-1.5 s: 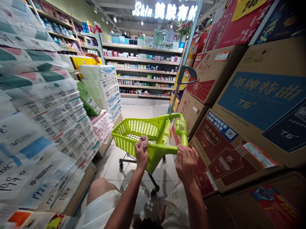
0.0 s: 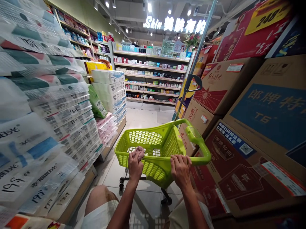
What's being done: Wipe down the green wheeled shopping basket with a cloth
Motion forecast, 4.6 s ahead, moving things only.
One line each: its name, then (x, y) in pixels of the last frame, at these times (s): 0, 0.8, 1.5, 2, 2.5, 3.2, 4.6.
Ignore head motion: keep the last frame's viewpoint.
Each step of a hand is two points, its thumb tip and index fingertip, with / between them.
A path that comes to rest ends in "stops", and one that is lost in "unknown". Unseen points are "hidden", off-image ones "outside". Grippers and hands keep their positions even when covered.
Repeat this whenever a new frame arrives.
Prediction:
green wheeled shopping basket: (154, 150) (156, 152) (160, 154) (161, 153) (160, 152) (160, 153) (158, 149)
pink cloth: (139, 153) (143, 157) (142, 166) (132, 169) (127, 172) (131, 171) (124, 157)
left hand: (139, 161)/(142, 152) (140, 168)/(144, 157) (137, 176)/(144, 166) (124, 183)/(133, 168) (126, 181)/(128, 170) (129, 171)/(130, 166) (129, 156)/(127, 154)
right hand: (172, 159)/(169, 157) (154, 161)/(152, 159) (157, 163)/(155, 166) (147, 170)/(146, 166) (147, 170)/(147, 170) (147, 172)/(147, 175) (146, 174)/(149, 180)

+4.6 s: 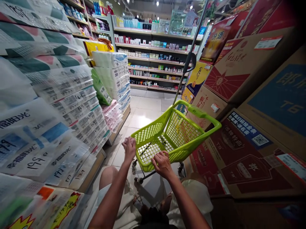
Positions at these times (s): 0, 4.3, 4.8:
pink cloth: (130, 142) (142, 169) (138, 166)
left hand: (135, 142)/(133, 140) (140, 164)/(136, 165) (138, 161)/(135, 161)
right hand: (152, 159)/(155, 163) (156, 154)/(156, 151) (159, 154)/(159, 155)

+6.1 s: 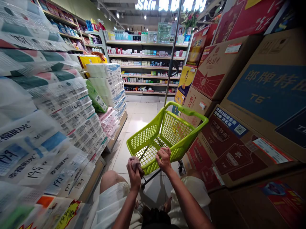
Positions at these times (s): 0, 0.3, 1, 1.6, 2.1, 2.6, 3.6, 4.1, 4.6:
green wheeled shopping basket: (160, 139) (159, 138) (160, 140) (159, 140) (157, 140) (157, 139) (153, 138) stops
pink cloth: (133, 160) (133, 159) (136, 169) (139, 163) (135, 163) (138, 172) (135, 168) (134, 165) (134, 156)
right hand: (157, 155)/(157, 158) (156, 153)/(156, 156) (159, 157)/(159, 161) (163, 156)/(163, 160) (165, 155)/(163, 158) (146, 169)/(151, 171) (157, 162)/(160, 168) (159, 162)/(163, 168) (154, 168)/(156, 172)

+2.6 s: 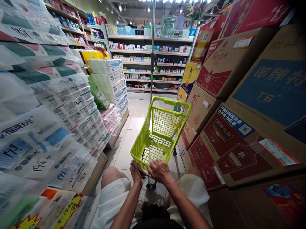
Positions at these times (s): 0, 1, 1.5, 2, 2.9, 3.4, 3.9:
pink cloth: (138, 169) (136, 164) (135, 162) (135, 153) (136, 140) (136, 144) (137, 152)
right hand: (147, 166)/(152, 168) (157, 159)/(161, 165) (160, 160)/(163, 166) (154, 165)/(156, 169) (157, 168)/(161, 173) stops

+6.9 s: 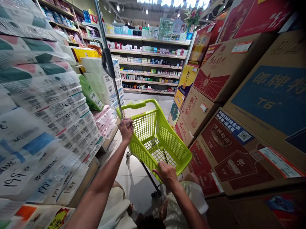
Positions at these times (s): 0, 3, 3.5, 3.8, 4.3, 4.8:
pink cloth: (128, 123) (133, 149) (144, 166) (146, 170) (152, 177) (149, 154)
left hand: (129, 125)/(127, 120) (138, 151)/(137, 148) (144, 162)/(141, 156) (147, 167)/(144, 161) (154, 178)/(148, 168) (145, 160)/(149, 151)
right hand: (154, 167)/(158, 168) (149, 164)/(146, 166) (162, 158)/(153, 155) (166, 157)/(155, 155) (171, 157)/(159, 155) (168, 158)/(157, 157)

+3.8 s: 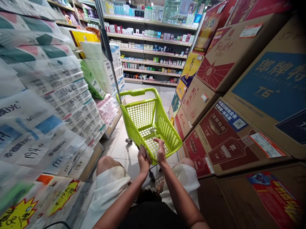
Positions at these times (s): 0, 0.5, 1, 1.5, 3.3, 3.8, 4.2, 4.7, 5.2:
green wheeled shopping basket: (150, 127) (150, 128) (150, 128) (151, 129) (151, 129) (156, 130) (161, 127) stops
pink cloth: (145, 153) (150, 159) (148, 139) (142, 135) (124, 137) (129, 138) (125, 140) (133, 134) (141, 132)
left hand: (146, 151)/(143, 146) (152, 160)/(147, 152) (145, 144)/(148, 137) (139, 141)/(143, 134) (124, 139)/(120, 135) (130, 139)/(128, 137) (131, 141)/(124, 138) (133, 139)/(140, 132) (139, 131)/(139, 135)
right hand: (163, 142)/(154, 140) (168, 142)/(157, 140) (166, 142)/(155, 142) (149, 154)/(147, 152) (152, 139)/(154, 136) (154, 133)/(155, 135) (157, 134)/(154, 135) stops

